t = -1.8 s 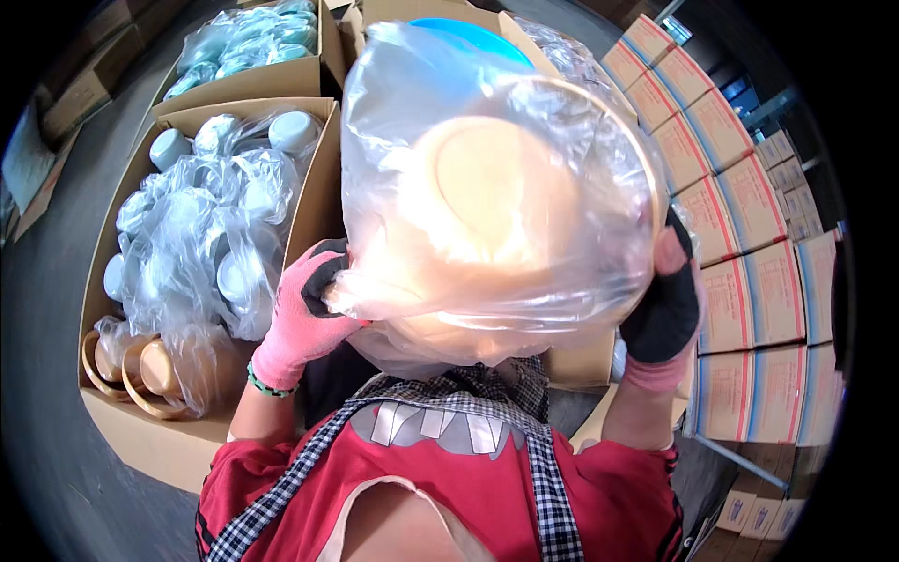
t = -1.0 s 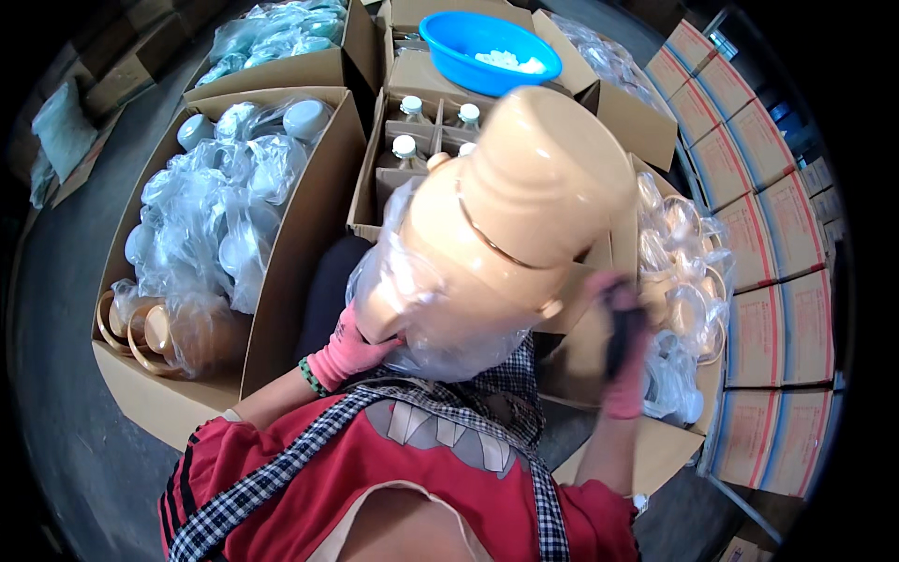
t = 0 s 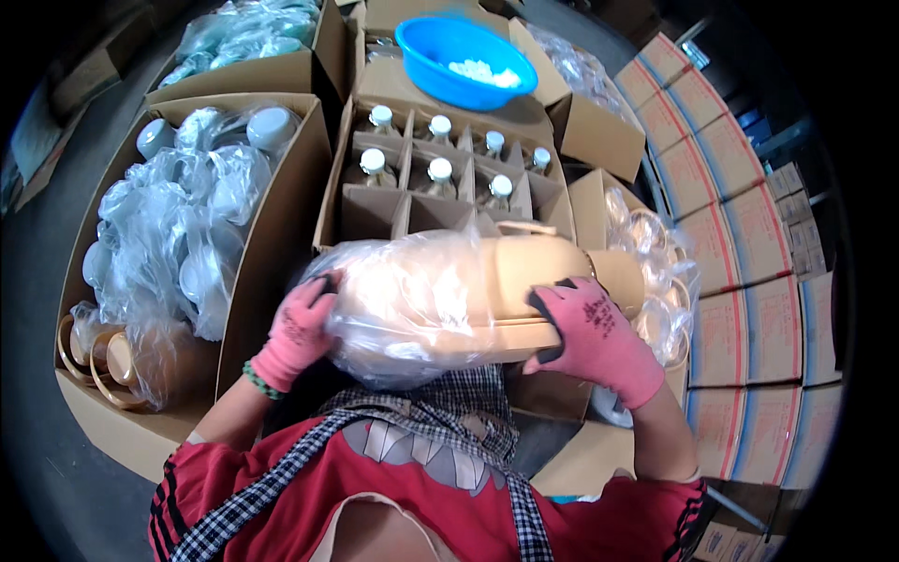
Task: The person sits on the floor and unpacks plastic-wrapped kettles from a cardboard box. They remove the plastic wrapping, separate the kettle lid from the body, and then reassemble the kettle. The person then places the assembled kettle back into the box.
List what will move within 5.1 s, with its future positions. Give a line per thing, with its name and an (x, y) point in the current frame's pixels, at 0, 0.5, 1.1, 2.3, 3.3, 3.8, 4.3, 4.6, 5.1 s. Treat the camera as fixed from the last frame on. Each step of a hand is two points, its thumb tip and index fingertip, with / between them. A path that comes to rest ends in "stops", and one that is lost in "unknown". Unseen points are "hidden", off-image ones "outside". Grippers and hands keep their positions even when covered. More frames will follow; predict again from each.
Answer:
peach plastic kettle body: (478, 298) (487, 210) (513, 187) (417, 293) (442, 307) (428, 300) stops
peach round kettle base lid: (344, 292) (358, 102) (612, 97) (453, 224) (479, 221) (504, 175) (456, 114) (395, 154) (404, 150)
clear plastic bag: (400, 309) (409, 321) (385, 349) (379, 379) stops
left hand: (334, 330)/(337, 304) (373, 403)/(391, 384) (385, 334)/(378, 289) (405, 174)/(404, 165) (492, 255)/(476, 218) (474, 236)/(472, 154) (446, 156)/(422, 126) (374, 163)/(380, 160) (375, 167)/(380, 164)
right hand: (538, 367)/(539, 305) (632, 262)/(651, 233) (461, 383)/(477, 361) (486, 259)/(507, 228) (538, 223)/(507, 214) (593, 225)/(615, 168) (513, 138)/(470, 166) (515, 182)/(528, 185) (488, 202)/(508, 188)

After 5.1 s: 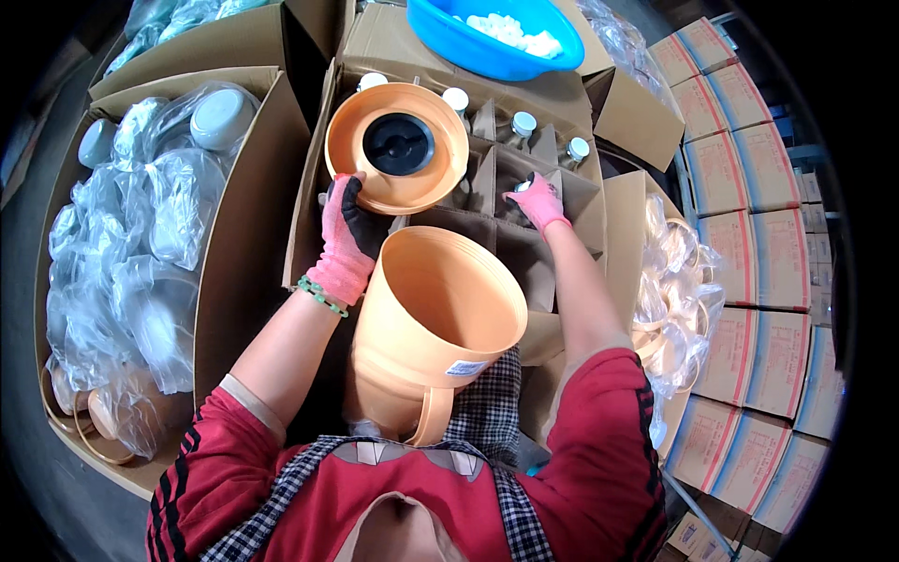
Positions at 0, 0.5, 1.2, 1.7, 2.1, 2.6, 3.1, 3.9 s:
peach round kettle base lid: (398, 148) (294, 205) (270, 208) (285, 289) (308, 306) (475, 268) (467, 272) (456, 275)
silver glass vacuum liner: (521, 197) (669, 239) (541, 307) (456, 361) (461, 364) hidden hidden hidden
left hand: (355, 174)/(364, 167) (323, 184)/(352, 166) (277, 204)/(345, 155) (305, 254)/(375, 212) (365, 278)/(403, 241) (438, 313)/(441, 211) (430, 304)/(436, 213) (388, 224)/(417, 214)
right hand: (505, 196)/(530, 178) (755, 229)/(743, 226) (579, 255)/(516, 234) (482, 333)/(483, 279) (427, 325)/(471, 302) (570, 235)/(509, 226) (539, 267)/(507, 247) (560, 288)/(526, 262)

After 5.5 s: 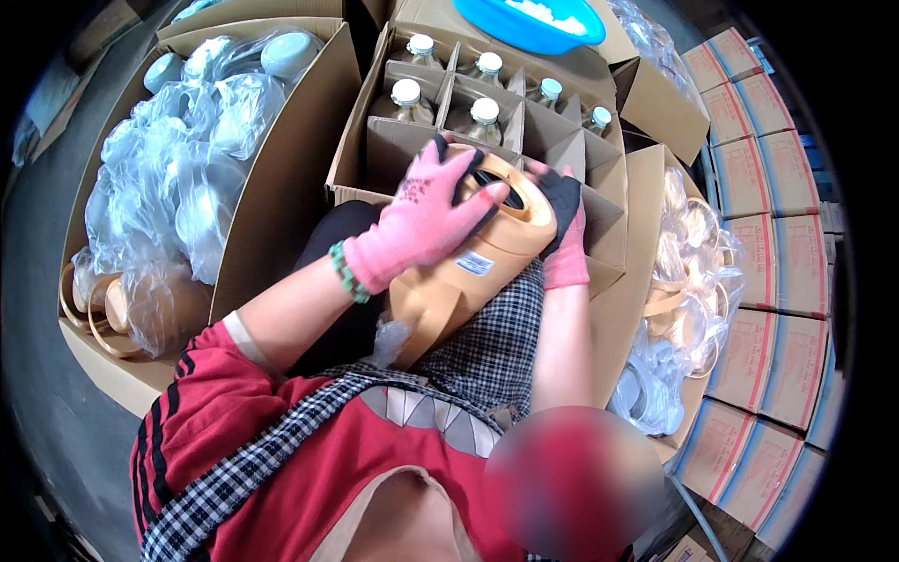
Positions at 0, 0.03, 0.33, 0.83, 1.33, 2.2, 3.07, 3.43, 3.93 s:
peach plastic kettle body: (457, 274) (454, 268) (455, 267) (440, 262) (443, 271) (463, 285) (460, 273) (470, 268) (544, 290)
peach round kettle base lid: (503, 200) (500, 198) (504, 200) (474, 200) (483, 239) (505, 253) (501, 249) (520, 238) (676, 266)
clear plastic bag: (389, 340) (389, 340) (389, 340) (389, 340) (389, 340) (389, 340) (389, 340) (389, 340) (298, 259)
left hand: (468, 164)/(459, 143) (459, 156)/(456, 142) (477, 172)/(475, 154) (465, 150)/(454, 170) (454, 140)/(470, 155) (480, 161)/(494, 168) (475, 168)/(480, 184) (453, 193)/(446, 177) (208, 199)/(215, 196)
right hand: (570, 176)/(537, 177) (557, 175)/(525, 175) (558, 178)/(531, 180) (536, 198)/(511, 190) (512, 227)/(520, 196) (500, 245)/(517, 246) (532, 331)/(526, 320) (435, 349)/(427, 347) (539, 392)/(530, 389)

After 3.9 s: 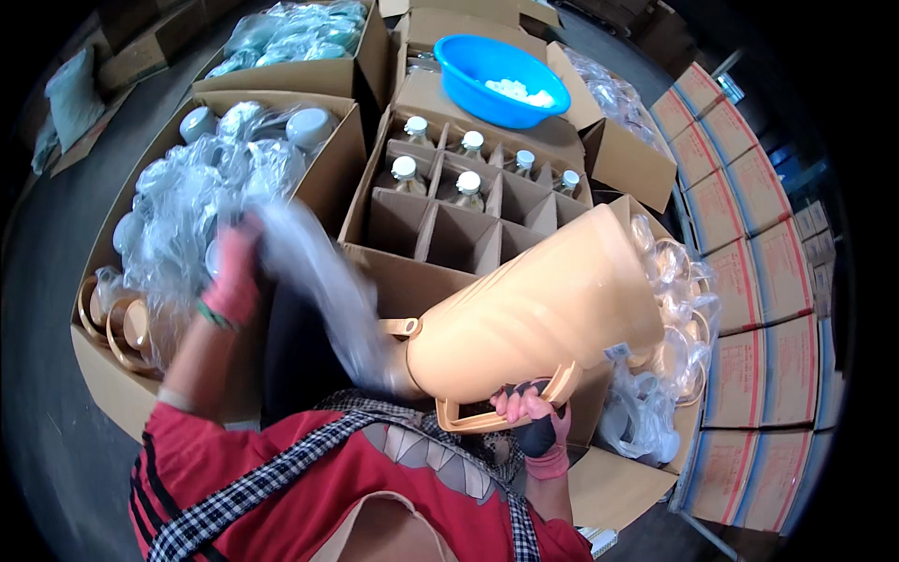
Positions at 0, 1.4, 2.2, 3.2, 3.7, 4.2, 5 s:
peach plastic kettle body: (527, 320) (441, 297) (463, 297) (320, 259) (243, 305) (188, 422) (197, 354)
peach round kettle base lid: (628, 274) (482, 218) (499, 230) (302, 86) (159, 231) hidden hidden
clear plastic bag: (326, 288) (376, 141) (471, 257) (223, 201) (152, 286) (122, 360) (187, 334)
left hand: (255, 230)/(260, 230) (311, 128)/(329, 108) (367, 341)/(373, 340) (240, 177)/(266, 180) (202, 256)/(215, 243) (116, 312)/(123, 280) (153, 365)/(148, 342)
right hand: (527, 398)/(519, 398) (532, 258)/(527, 234) (454, 424)/(452, 395) (470, 361)/(451, 334) (419, 354)/(419, 341) (190, 323)/(156, 336) (253, 353)/(247, 318)

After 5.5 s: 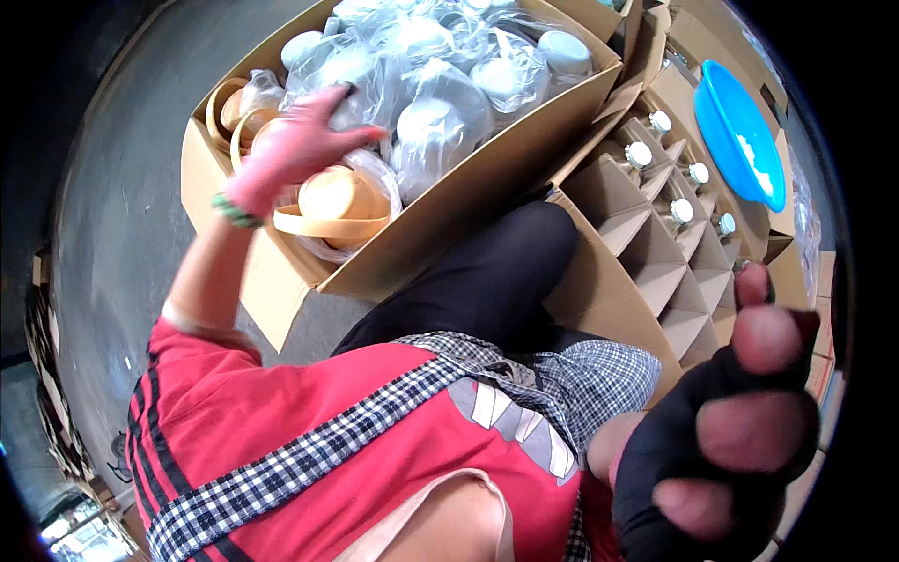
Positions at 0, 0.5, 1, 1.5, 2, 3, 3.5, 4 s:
grey plastic kettle body: (433, 133) (435, 107) (555, 213) (629, 309) (538, 243) (571, 264) (675, 351) (661, 373)
clear plastic bag: (440, 122) (435, 96) (557, 189) (644, 291) (542, 237) (539, 385) (579, 339) (591, 347)
left hand: (378, 139)/(356, 94) (410, 35)/(420, 47) unknown
right hand: (684, 537)/(722, 457) (587, 347)/(606, 328) (745, 201)/(759, 157) (614, 319)/(609, 297) (586, 353)/(600, 327) (602, 359)/(596, 342) (723, 466)/(775, 441) (729, 459)/(766, 443)

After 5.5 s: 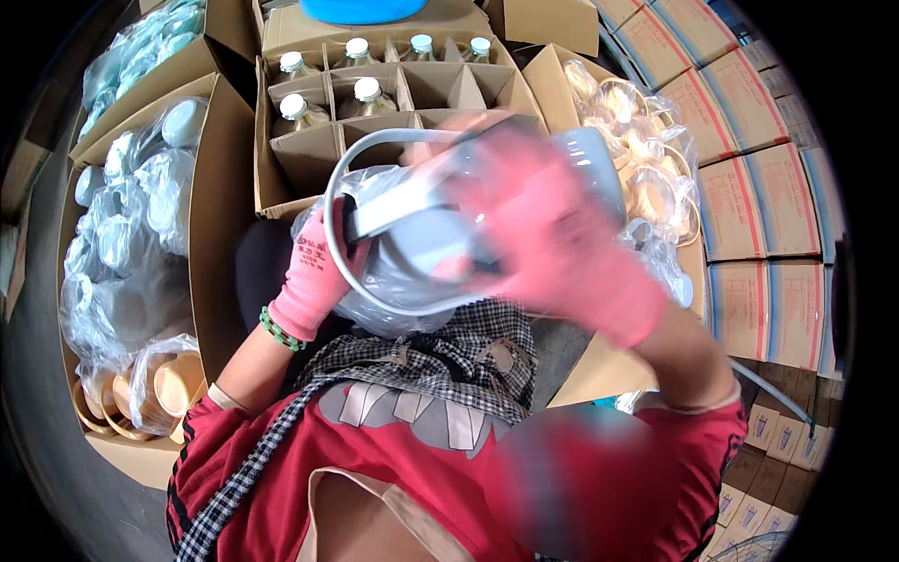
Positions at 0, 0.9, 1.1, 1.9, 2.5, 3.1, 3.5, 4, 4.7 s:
grey plastic kettle body: (435, 232) (354, 180) (338, 230) (392, 224) (396, 226) (403, 225) (390, 229) stops
grey round kettle base lid: hidden (374, 60) (342, 144) (393, 130) (399, 132) (396, 128) (331, 25) (311, 36) (264, 95)
clear plastic bag: (379, 288) (357, 314) (363, 343) (377, 339) (377, 339) (377, 339) (377, 339) (377, 339) hidden
left hand: (368, 243)/(344, 199) (320, 357)/(320, 328) (262, 256)/(263, 222) (369, 168)/(362, 123) (369, 144)/(362, 125) (359, 144)/(339, 102) (330, 99)/(299, 59) (331, 96)/(303, 71) (246, 126)/(256, 119)
right hand: (466, 240)/(467, 157) (373, 319)/(381, 269) (376, 361)/(381, 324) (454, 104)/(427, 117) (468, 110)/(446, 110) (476, 93)/(434, 100) (367, 113)/(383, 8) (335, 22)/(354, 60) (370, 115)/(379, 84)

